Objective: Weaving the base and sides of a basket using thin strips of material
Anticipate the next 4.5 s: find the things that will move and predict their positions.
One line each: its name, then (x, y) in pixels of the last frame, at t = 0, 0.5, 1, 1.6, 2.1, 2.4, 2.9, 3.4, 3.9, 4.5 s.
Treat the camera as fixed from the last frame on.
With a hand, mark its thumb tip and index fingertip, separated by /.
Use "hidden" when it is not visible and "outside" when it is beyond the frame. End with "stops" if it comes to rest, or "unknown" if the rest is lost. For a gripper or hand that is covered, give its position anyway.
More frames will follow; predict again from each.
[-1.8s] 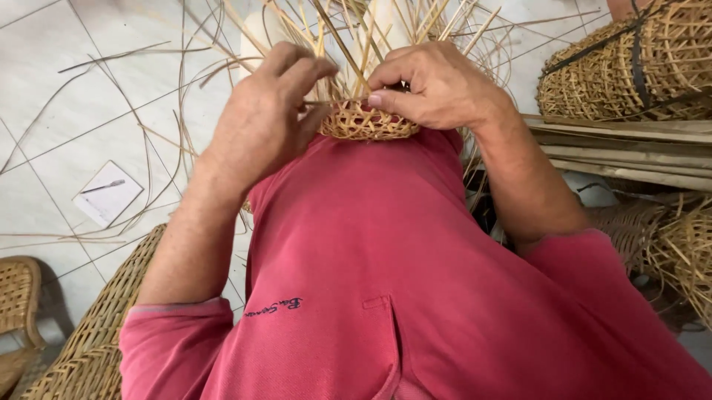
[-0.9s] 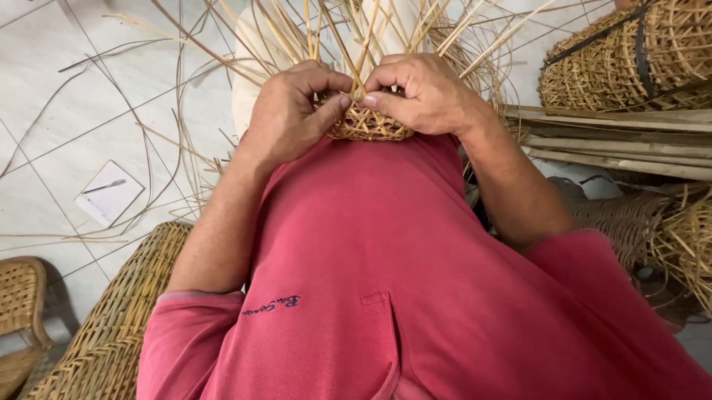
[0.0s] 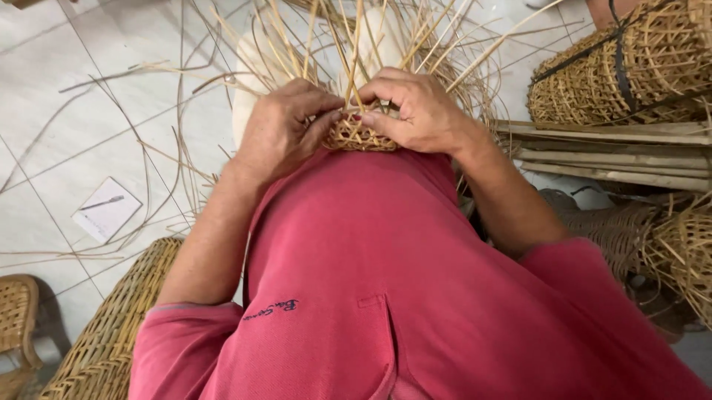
small unfinished woven basket: (360, 127) (371, 119) (365, 119) (356, 122) (354, 121) (350, 120) (350, 123) (344, 122) (342, 126) (341, 127)
left hand: (336, 113)/(339, 103) (343, 108)/(346, 101) (331, 105)/(336, 96) (322, 108)/(332, 99) (339, 110)/(346, 97) (338, 109)/(345, 97) (336, 110)/(332, 113) (284, 126)/(275, 75) (331, 87)/(309, 84) (303, 132)/(292, 126)
right hand: (363, 118)/(361, 108) (393, 117)/(408, 90) (376, 136)/(379, 88) (378, 136)/(372, 100) (367, 102)/(353, 73) (361, 99)/(340, 75) (359, 107)/(354, 99) (355, 109)/(353, 115) stops

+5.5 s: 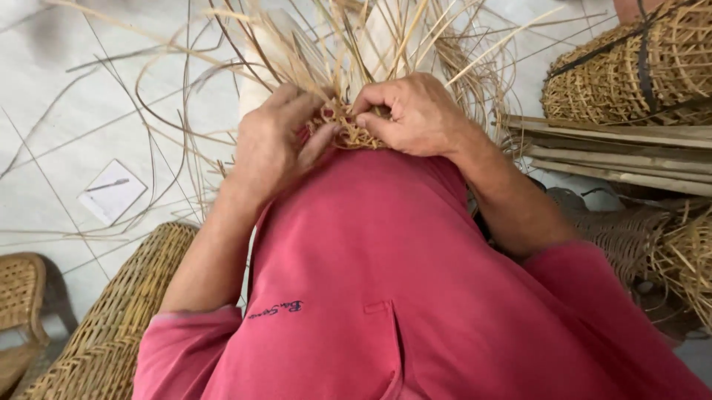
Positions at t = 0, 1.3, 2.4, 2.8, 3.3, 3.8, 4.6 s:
small unfinished woven basket: (352, 127) (358, 137) (349, 125) (370, 109) (468, 9) (380, 68) (350, 124)
left hand: (334, 125)/(330, 91) (372, 103)/(358, 102) (331, 106)/(313, 110) (247, 15)/(235, 38) unknown
right hand: (364, 119)/(362, 122) (362, 131)/(376, 129) (363, 110)/(369, 123) (386, 90)/(396, 99) outside (411, 42)/(414, 53) (365, 118)/(369, 121)

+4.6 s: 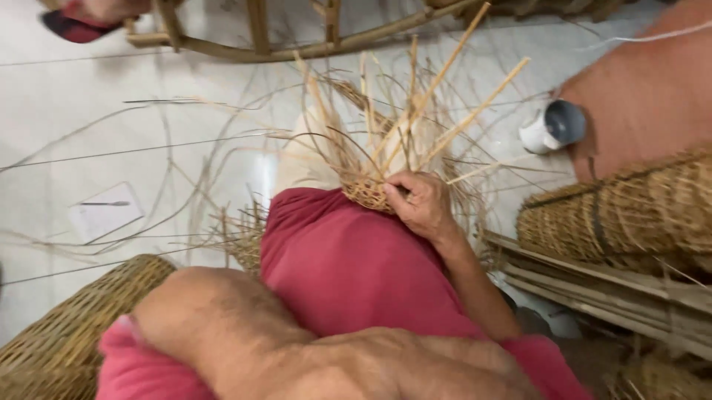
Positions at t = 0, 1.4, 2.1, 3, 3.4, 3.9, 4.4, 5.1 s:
left hand: (425, 390)/(441, 344) (377, 171)/(370, 163) (373, 170)/(373, 155) (364, 173)/(366, 167) (369, 172)/(368, 166) (363, 177)/(366, 168) (359, 168)/(364, 164) (364, 178)/(369, 170)
right hand: (386, 185)/(388, 188) (388, 176)/(387, 179) (386, 174)/(388, 179) (375, 172)/(376, 177) (375, 167)/(377, 180) (381, 168)/(384, 177) (369, 185)/(378, 169) (370, 192)/(381, 177)

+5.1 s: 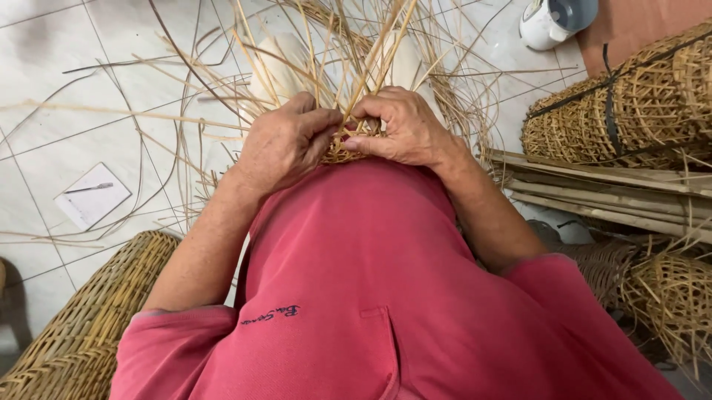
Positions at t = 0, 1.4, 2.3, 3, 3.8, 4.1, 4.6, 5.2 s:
left hand: (333, 129)/(338, 119) (335, 133)/(341, 127) (321, 121)/(331, 115) (317, 120)/(322, 118) (327, 120)/(328, 116) (338, 129)/(337, 123) (340, 130)/(331, 110) (313, 159)/(309, 149)
right hand: (344, 144)/(355, 125) (351, 124)/(362, 136) (359, 145)/(366, 86) (354, 154)/(361, 93) (371, 124)/(369, 97) (367, 108)/(335, 99) (360, 116)/(348, 122) (356, 121)/(352, 131)

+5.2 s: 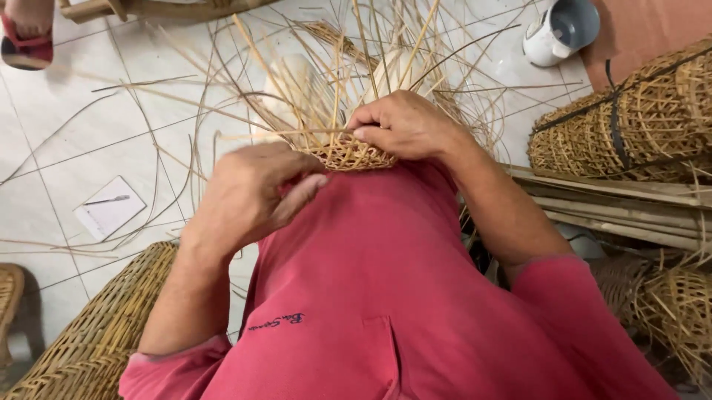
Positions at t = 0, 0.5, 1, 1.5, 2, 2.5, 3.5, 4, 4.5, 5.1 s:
left hand: (317, 169)/(314, 160) (335, 126)/(351, 115) (316, 118)/(310, 123) (264, 90)/(258, 110) (267, 239)/(279, 221) unknown
right hand: (360, 132)/(356, 141) (359, 136)/(351, 144) (356, 144)/(352, 148) (361, 138)/(353, 146) (360, 136)/(346, 140) (358, 141)/(360, 144) (360, 138)/(365, 144) (356, 136)/(351, 140) (361, 131)/(363, 139) (363, 138)/(372, 144)

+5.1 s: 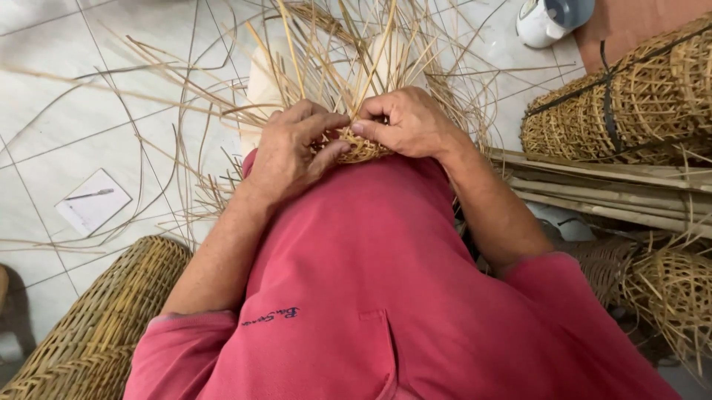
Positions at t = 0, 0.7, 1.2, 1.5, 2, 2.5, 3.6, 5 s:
left hand: (348, 146)/(349, 121) (351, 144)/(350, 117) (352, 144)/(355, 115) (352, 142)/(356, 113) (349, 149)/(356, 121) (349, 150)/(345, 123) (327, 144)/(337, 112) (303, 156)/(286, 153)
right hand: (359, 128)/(368, 134) (367, 128)/(363, 127) (375, 132)/(369, 133) (379, 125)/(373, 130) (381, 130)/(359, 113) (369, 128)/(361, 132) (366, 134)/(363, 136) (367, 135)/(361, 139)

